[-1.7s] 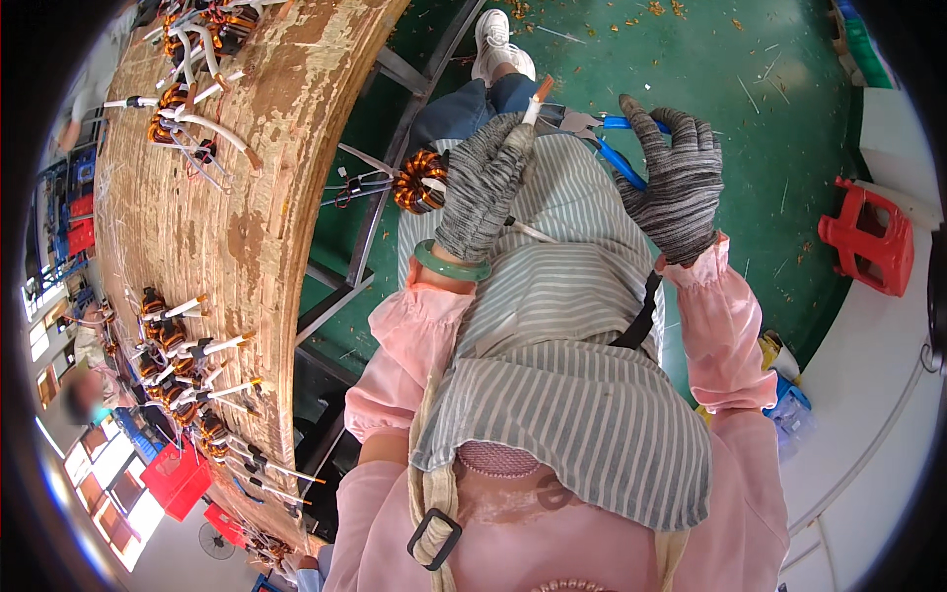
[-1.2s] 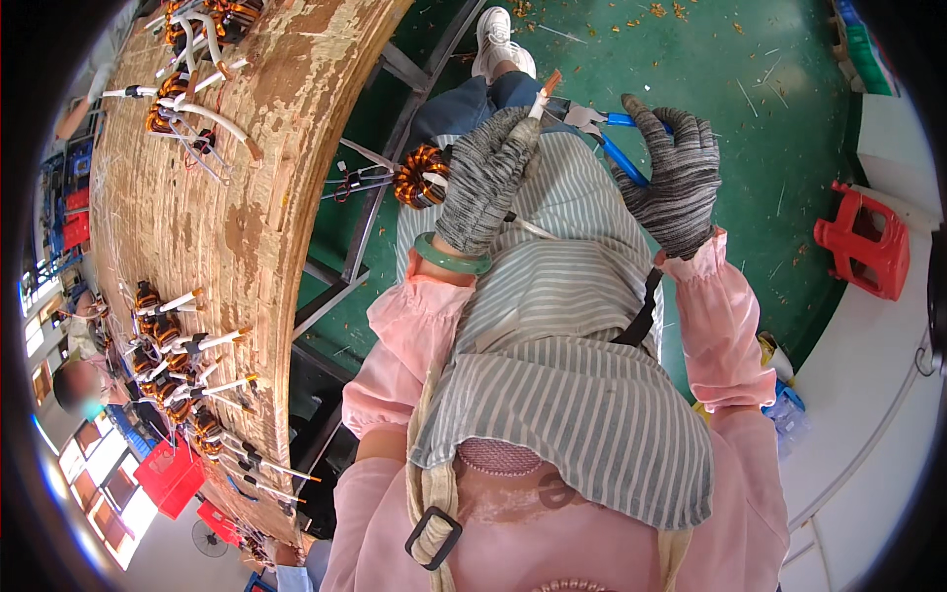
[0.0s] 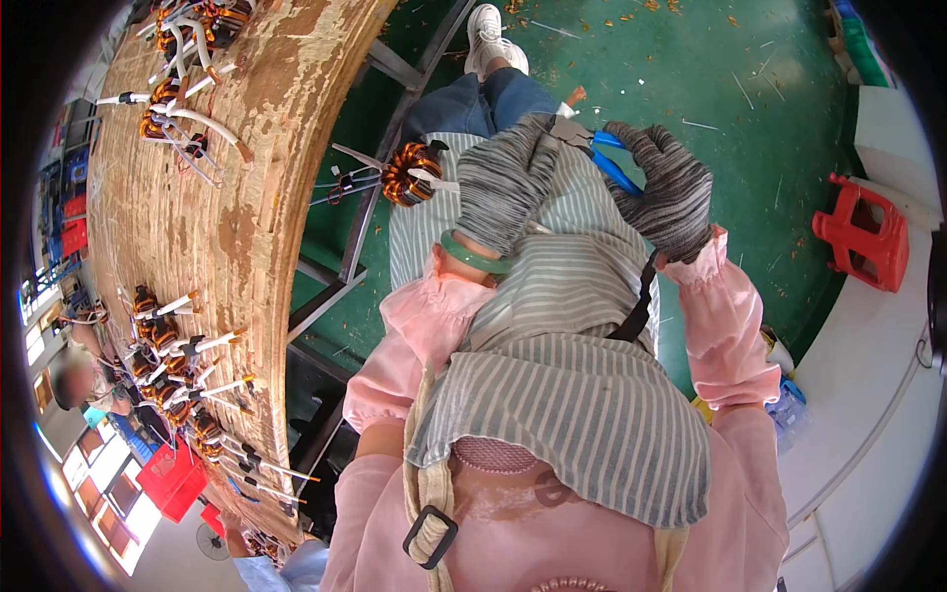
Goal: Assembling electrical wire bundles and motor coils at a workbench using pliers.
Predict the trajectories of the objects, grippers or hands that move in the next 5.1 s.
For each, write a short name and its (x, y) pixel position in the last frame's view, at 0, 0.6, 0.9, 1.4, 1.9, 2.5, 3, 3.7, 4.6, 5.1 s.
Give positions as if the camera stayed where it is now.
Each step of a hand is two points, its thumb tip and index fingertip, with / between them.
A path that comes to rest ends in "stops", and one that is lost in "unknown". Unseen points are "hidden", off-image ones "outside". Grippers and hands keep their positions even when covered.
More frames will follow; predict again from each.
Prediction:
blue-handled cutting pliers: (595, 144) (611, 141) (606, 140) (607, 138) (606, 133) (606, 139) (637, 148) (601, 184) (601, 187) (594, 183)
left hand: (545, 130)/(536, 119) (535, 123)/(545, 138) (540, 126)/(547, 120) (540, 127)/(543, 118) (540, 128)/(533, 117) (548, 133)/(536, 120) (548, 132)/(557, 132) (544, 140)/(547, 138) (551, 151)/(547, 136) (527, 137)/(537, 145)
right hand: (614, 177)/(612, 128) (618, 173)/(634, 120) (615, 172)/(628, 115) (618, 169)/(632, 117) (620, 162)/(633, 110) (630, 169)/(629, 114) (629, 187)/(627, 152) (602, 225)/(586, 190) (606, 223)/(582, 210) (589, 220)/(581, 180)

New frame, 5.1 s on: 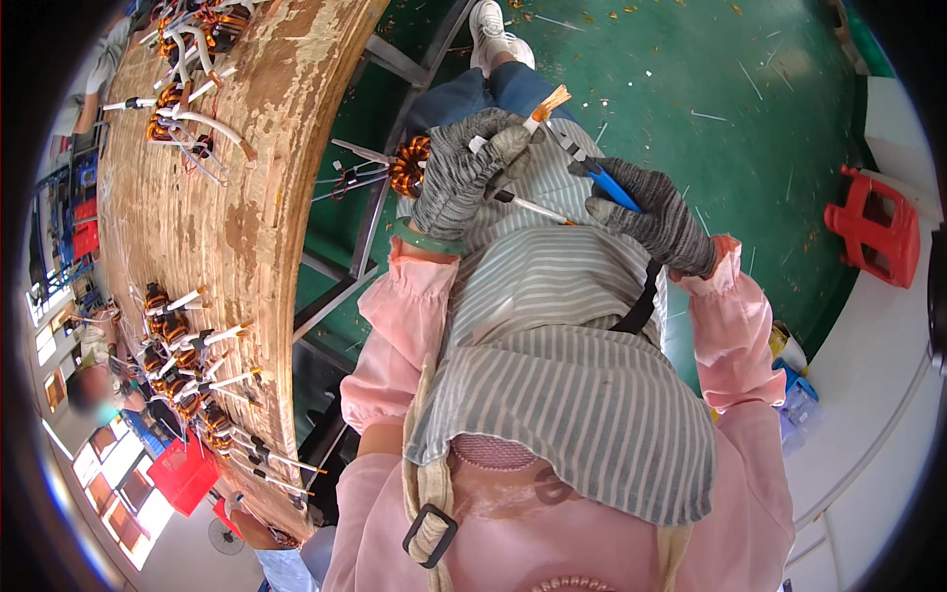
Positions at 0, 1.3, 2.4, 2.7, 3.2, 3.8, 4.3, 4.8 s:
blue-handled cutting pliers: (595, 172) (622, 255) (728, 144) (681, 163) (672, 156) (666, 153) (660, 164) (747, 174)
copper ring coil with white leads: (413, 167) (419, 160) (429, 157) (437, 154) (436, 153) (436, 153) (436, 154) (444, 150)
left hand: (523, 126)/(535, 134) (533, 260)/(555, 241) (599, 148)/(608, 132) (604, 146)/(612, 121) (600, 145)/(603, 125) (600, 153)/(604, 131) (608, 158)/(608, 137) (606, 144)/(604, 126)
right hand: (590, 209)/(581, 169) (626, 287)/(594, 247) (745, 182)/(741, 124) (699, 198)/(706, 137) (696, 187)/(702, 126) (692, 185)/(695, 121) (681, 199)/(683, 149) (735, 178)/(717, 157)

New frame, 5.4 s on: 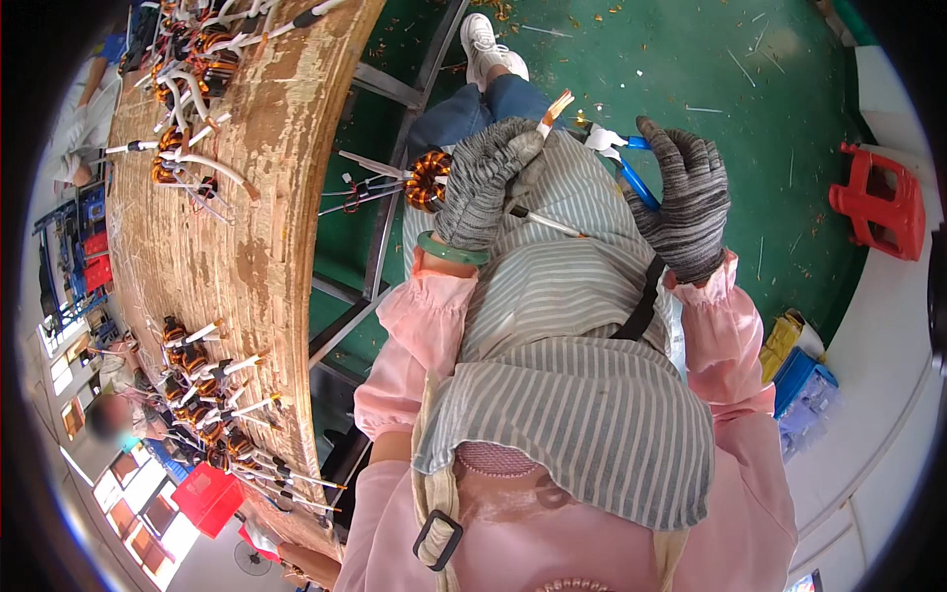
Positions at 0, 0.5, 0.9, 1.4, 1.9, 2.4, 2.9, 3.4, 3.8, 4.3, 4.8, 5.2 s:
blue-handled cutting pliers: (618, 151) (598, 139) (629, 156) (668, 141) (547, 185) (586, 147) (643, 131) (608, 183) (611, 183) (624, 186) (623, 190) (630, 212)
copper ring coil with white leads: (431, 181) (422, 186) (419, 182) (410, 187) (403, 185) (419, 179) (421, 183) (433, 220) (431, 222) (438, 218) stops
left hand: (534, 138)/(547, 140) (524, 139)/(538, 149) (507, 126)/(526, 130) (495, 137)/(521, 129) (414, 121)/(424, 92) (547, 206)/(536, 176) (526, 165)/(517, 163) (545, 181)/(533, 186) (548, 180)/(552, 164) (562, 188)/(565, 172) (560, 194)/(562, 173) (563, 196)/(576, 186)
right hand: (633, 179)/(643, 120) (627, 163)/(615, 101) (610, 192)/(615, 151) (670, 153)/(649, 145) (547, 215)/(551, 204) (576, 181)/(572, 173) (659, 105)/(637, 102) (602, 219)/(599, 176) (603, 223)/(601, 178) (619, 222)/(616, 163) (616, 211)/(616, 166) (617, 245)/(601, 198)

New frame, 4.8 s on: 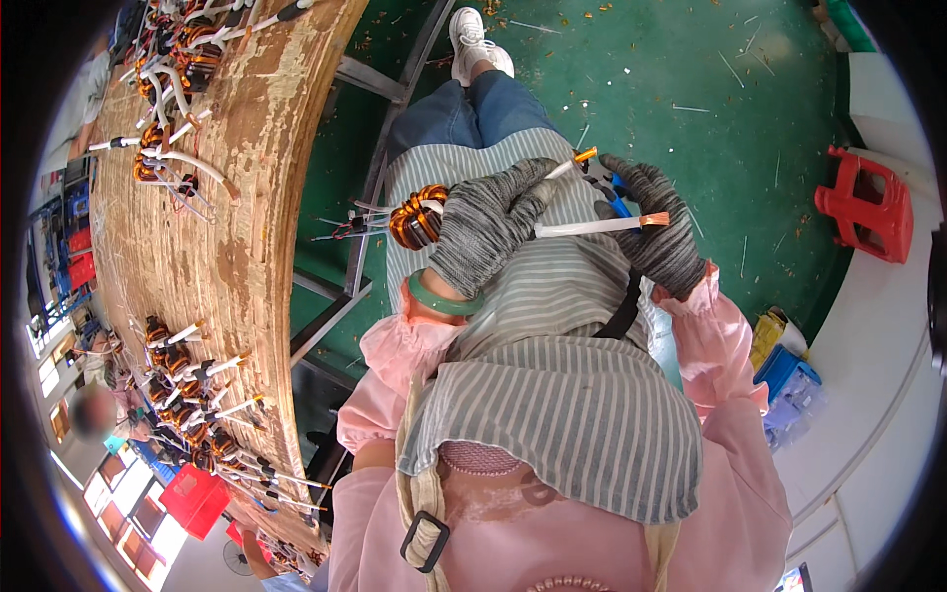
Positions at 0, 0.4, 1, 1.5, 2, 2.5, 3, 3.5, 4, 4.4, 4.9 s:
blue-handled cutting pliers: (608, 189) (615, 212) (602, 202) (603, 188) (723, 179) (709, 225) (713, 214) (711, 203) (697, 180) (700, 189) (675, 188)
copper ring coil with white leads: (419, 218) (421, 214) (419, 215) (432, 212) (429, 212) (453, 208) (446, 213) (447, 203) (470, 166) (483, 162) (420, 49)
left hand: (544, 193)/(546, 172) (548, 196)/(561, 186) (557, 195)/(562, 181) (558, 171)/(565, 158) (553, 174)/(559, 158) (595, 182)/(591, 163) (583, 191)/(582, 170) (533, 221)/(529, 202) (552, 177)/(551, 172) (560, 167)/(560, 162) (463, 72)/(453, 85)
right hand: (600, 211)/(601, 166) (601, 245)/(586, 197) (608, 237)/(579, 222) (599, 214)/(592, 181) (739, 163)/(718, 146) (699, 226)/(676, 203) (701, 218)/(690, 207) (703, 201)/(693, 196) (700, 157)/(695, 163) (708, 166)/(701, 167) (688, 172)/(675, 172)

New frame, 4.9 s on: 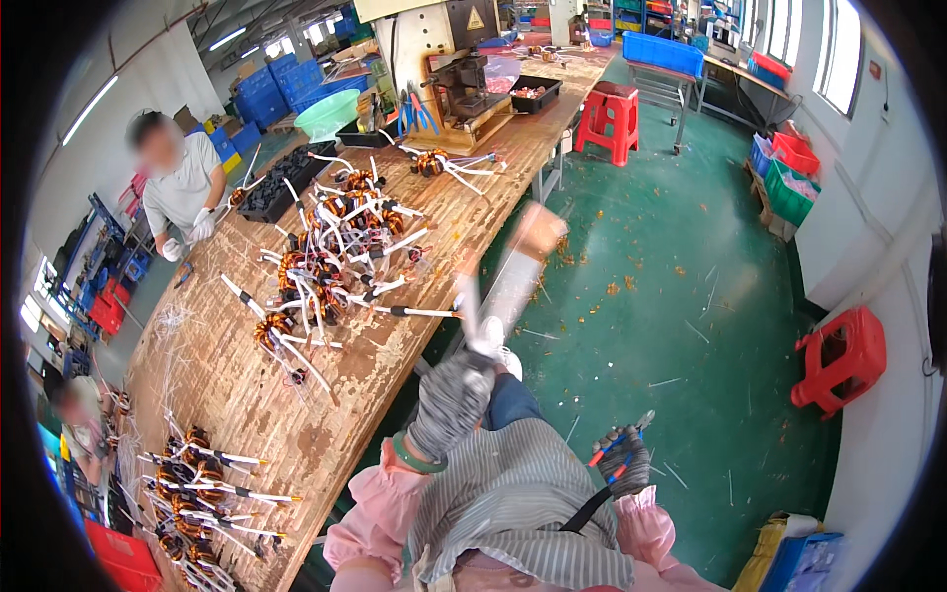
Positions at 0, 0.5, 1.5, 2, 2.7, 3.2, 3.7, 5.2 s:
blue-handled cutting pliers: (624, 441) (620, 429) (555, 436) (628, 448) (595, 440) (588, 439) (617, 434) (635, 419)
copper ring coil with white leads: (471, 363) (565, 416) (499, 464) (511, 457) (515, 447) (509, 454) (514, 459) (503, 465)
left hand: (488, 377)/(482, 382) (533, 389)/(540, 407) (525, 434)/(520, 424) (538, 444)/(540, 434) (548, 415)/(557, 410) (539, 425)/(547, 421) (547, 444)/(536, 429) (500, 482)/(494, 459)
right hand: (633, 428)/(624, 430) (604, 428)/(593, 422) (544, 436)/(551, 430) (633, 438)/(620, 444) (583, 448)/(595, 434) (577, 453)/(590, 432) (605, 441)/(616, 432) (625, 418)/(619, 420)

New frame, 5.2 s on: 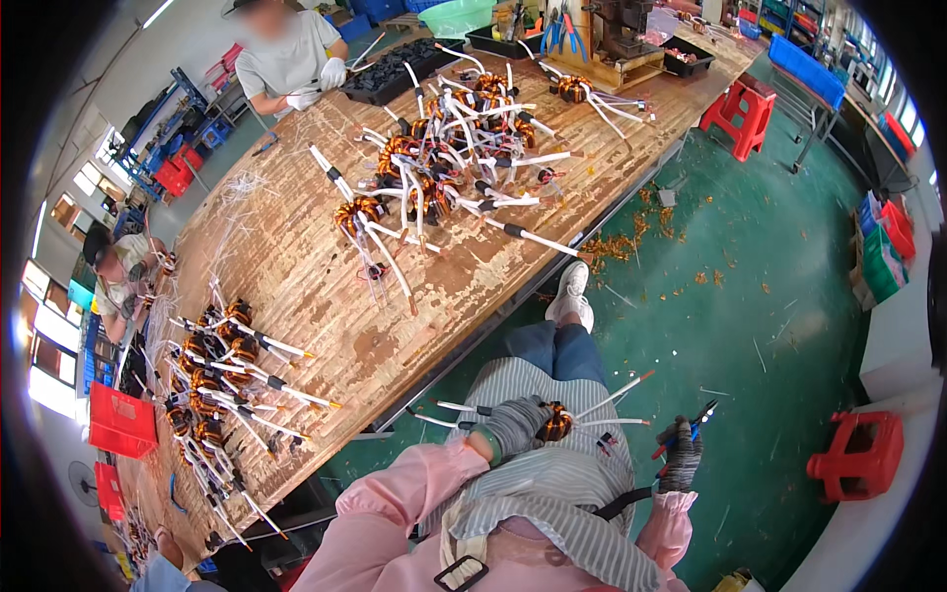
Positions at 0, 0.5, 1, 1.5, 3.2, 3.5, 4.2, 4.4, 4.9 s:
blue-handled cutting pliers: (692, 425) (709, 444) (684, 443) (676, 422) (654, 423) (661, 438) (646, 423) (677, 437) (666, 438)
copper ring coil with white leads: (552, 422) (617, 298) (571, 97) stops
copper ring coil with white leads: (238, 318) (238, 318) (238, 318) (238, 318) (218, 319) (239, 307) (373, 334) (550, 404) (567, 405)
left hand: (544, 439)/(547, 413) (619, 312)/(624, 302) (682, 197)/(657, 150) (543, 426)/(546, 402) (248, 313)/(243, 314) (261, 304)/(261, 304) (406, 367)/(416, 338) (542, 438)/(571, 431) (564, 421)/(582, 406)
right hand: (685, 421)/(677, 420) (711, 433)/(704, 431) (684, 435)/(676, 433) (681, 411)/(668, 410) (654, 400)/(642, 402) (664, 420)/(653, 420) (642, 415)/(634, 415) (671, 432)/(662, 425) (658, 432)/(654, 428)

